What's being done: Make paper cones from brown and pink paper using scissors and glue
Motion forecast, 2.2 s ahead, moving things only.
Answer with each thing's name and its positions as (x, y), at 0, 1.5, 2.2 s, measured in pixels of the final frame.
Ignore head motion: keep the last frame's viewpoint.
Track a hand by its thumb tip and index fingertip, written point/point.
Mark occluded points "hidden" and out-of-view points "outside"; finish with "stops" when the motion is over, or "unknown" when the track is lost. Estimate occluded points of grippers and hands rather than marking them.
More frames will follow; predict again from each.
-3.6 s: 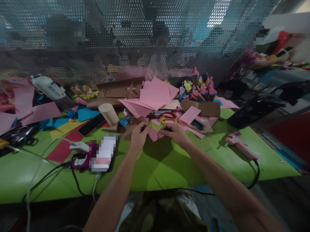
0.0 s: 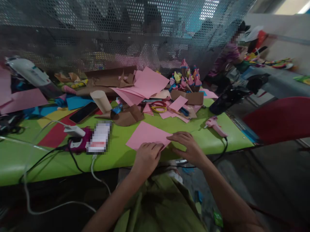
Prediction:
large pink paper sheet: (147, 137) (154, 132) (155, 130)
left hand: (159, 151)/(163, 147) (148, 135)/(147, 138) (148, 135)/(146, 138)
right hand: (174, 147)/(166, 140) (174, 134)/(171, 133) (177, 135)/(171, 133)

